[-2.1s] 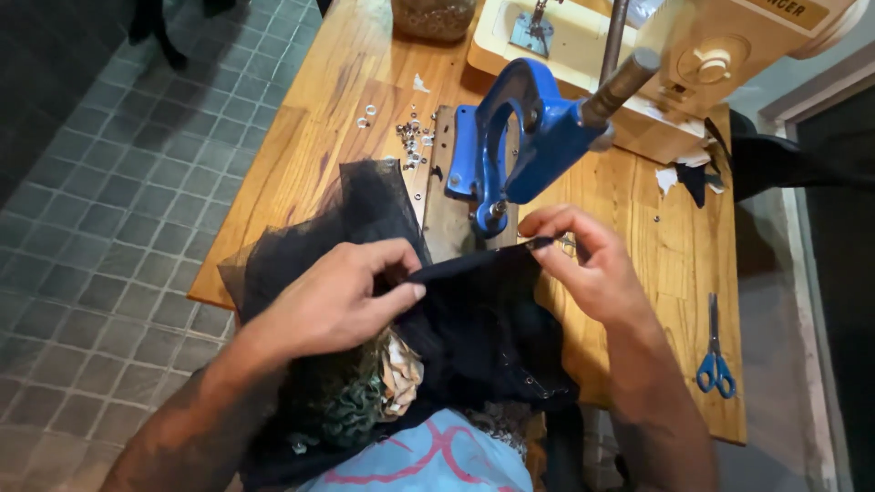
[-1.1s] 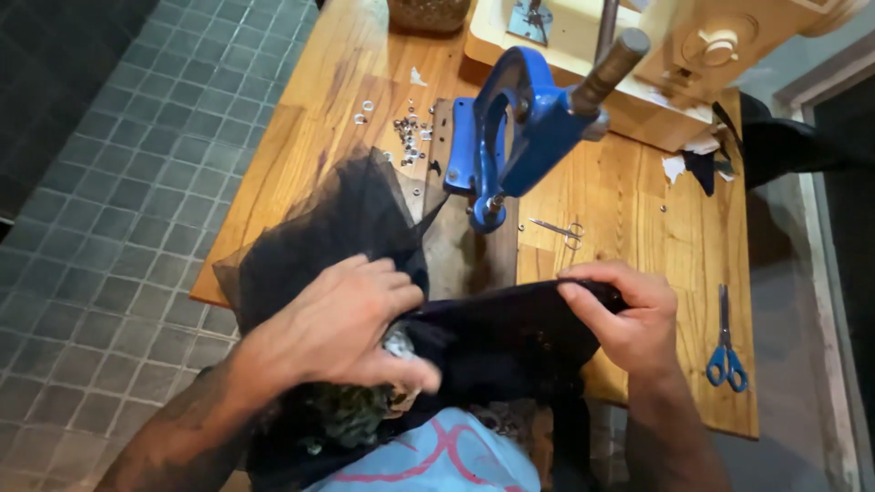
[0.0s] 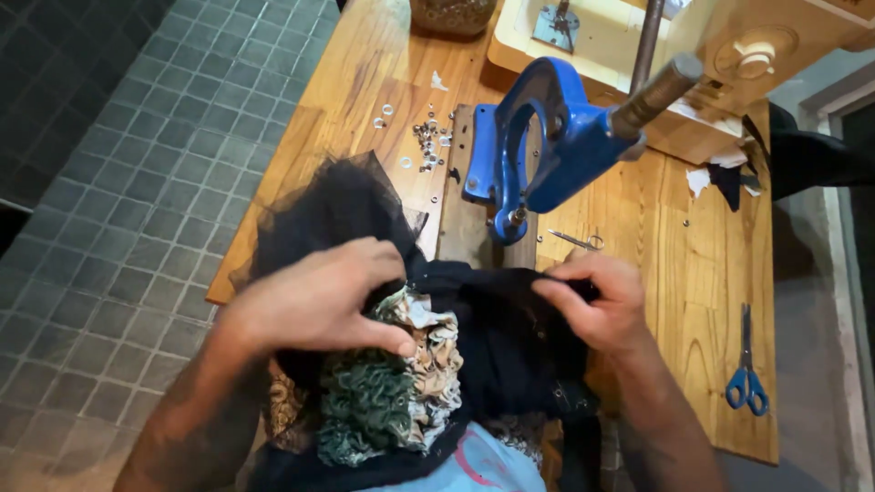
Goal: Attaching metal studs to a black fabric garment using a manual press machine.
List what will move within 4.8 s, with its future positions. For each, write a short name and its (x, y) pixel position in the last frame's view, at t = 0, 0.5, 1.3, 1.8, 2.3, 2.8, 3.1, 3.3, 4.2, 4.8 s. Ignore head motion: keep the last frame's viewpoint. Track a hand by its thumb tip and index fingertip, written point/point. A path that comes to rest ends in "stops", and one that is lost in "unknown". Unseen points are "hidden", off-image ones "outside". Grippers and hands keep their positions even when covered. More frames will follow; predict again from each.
black garment with tulle and ruffles: (417, 342) (414, 334) (427, 331) (431, 328) (430, 339) (434, 340) (432, 340) (429, 341) (430, 351) (423, 341)
small metal stud: hidden hidden hidden hidden (508, 195) (524, 216) (525, 217) (523, 217) hidden hidden
left hand: (407, 353)/(401, 289) (416, 128)/(415, 127) (429, 131)/(431, 121) (426, 110)/(426, 106) (507, 201)/(512, 184) (515, 224)/(524, 215) (522, 225)/(530, 216) (522, 226)/(528, 213) (501, 307)/(502, 283) (496, 263)/(494, 257)
right hand: (536, 282)/(549, 271) (521, 277)/(548, 273) (515, 276)/(537, 278) (518, 278)/(540, 278) (516, 280)/(537, 282) (518, 281)/(543, 283) (517, 281)/(540, 284) (515, 280)/(539, 283) (557, 290)/(589, 290) (568, 235)/(570, 266)

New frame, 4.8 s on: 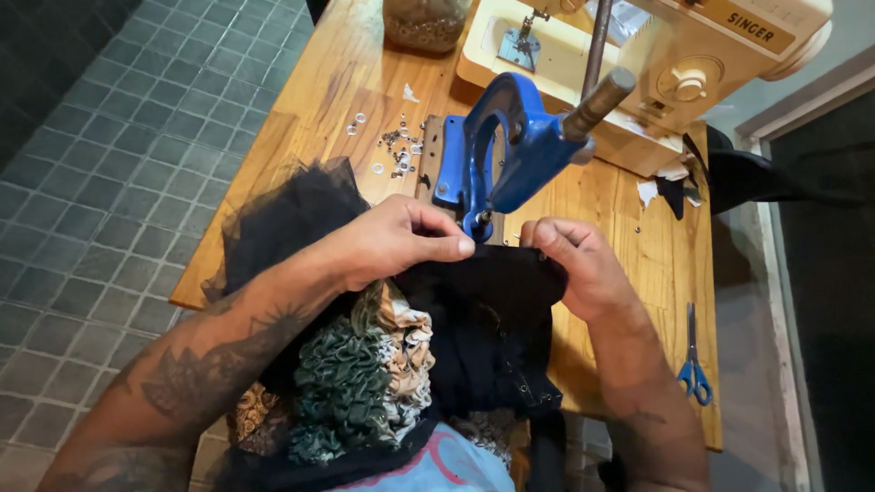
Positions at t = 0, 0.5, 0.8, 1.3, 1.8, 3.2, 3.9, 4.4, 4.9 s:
left hand: (474, 252)/(472, 248) (473, 258)/(476, 251) (462, 237)/(465, 234) (477, 235)/(477, 231) (479, 238)/(484, 229) (470, 217)/(470, 217) (479, 210)/(476, 209) (486, 250)/(483, 248) (488, 258)/(488, 246)
right hand: (540, 228)/(542, 258) (521, 261)/(544, 270) (506, 246)/(535, 257) (490, 243)/(522, 246) (490, 243)/(522, 243) (494, 215)/(493, 212) (496, 209)/(500, 212) (495, 258)/(494, 251) (493, 261)/(496, 245)

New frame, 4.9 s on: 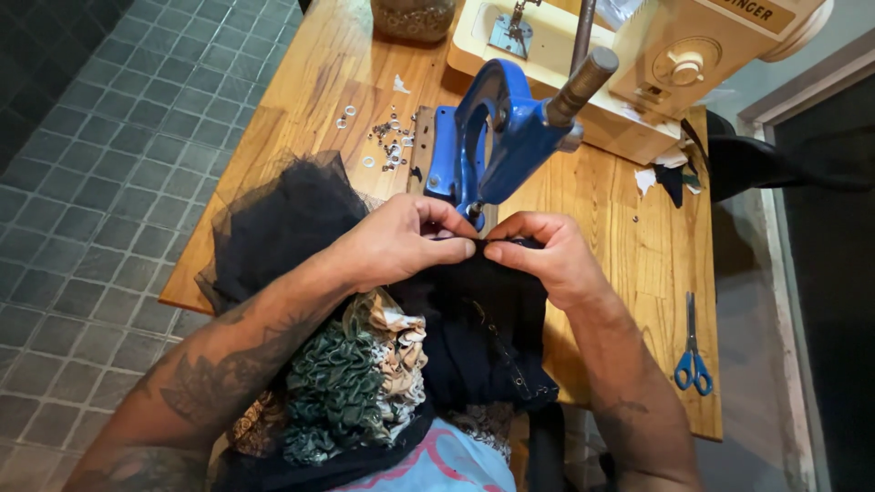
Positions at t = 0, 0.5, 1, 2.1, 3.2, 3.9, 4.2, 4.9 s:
small metal scissors: hidden hidden hidden hidden (529, 230) (530, 241) (530, 248) (535, 240)
left hand: (476, 251)/(477, 238) (472, 227)/(470, 219) (468, 212)/(464, 211) stops
right hand: (483, 253)/(486, 237) (491, 237)/(506, 240) (485, 209)/(510, 223) (478, 213)/(484, 211) (522, 234)/(528, 222) (533, 252)/(543, 246) (536, 254)/(543, 250) (543, 237)/(538, 229)

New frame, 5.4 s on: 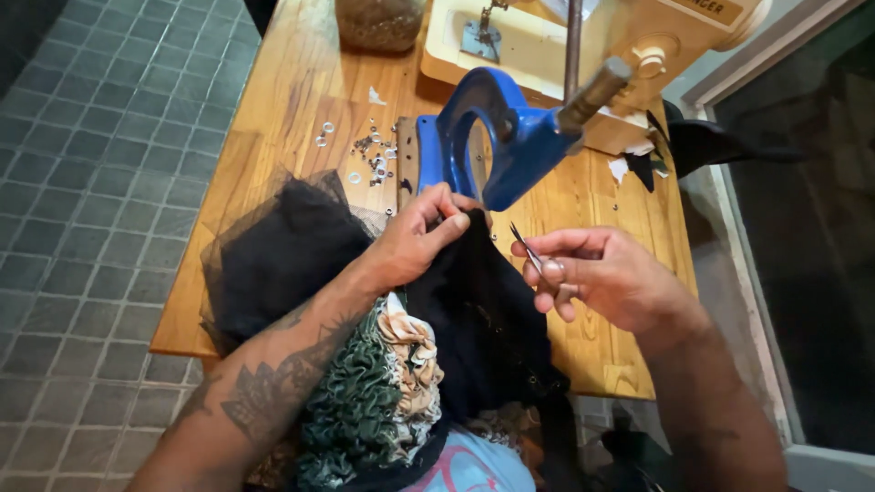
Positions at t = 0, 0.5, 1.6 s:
small metal scissors: (533, 260) (514, 246) (518, 226)
right hand: (546, 271)/(526, 251) (523, 241)/(501, 239) (526, 206)/(500, 225)

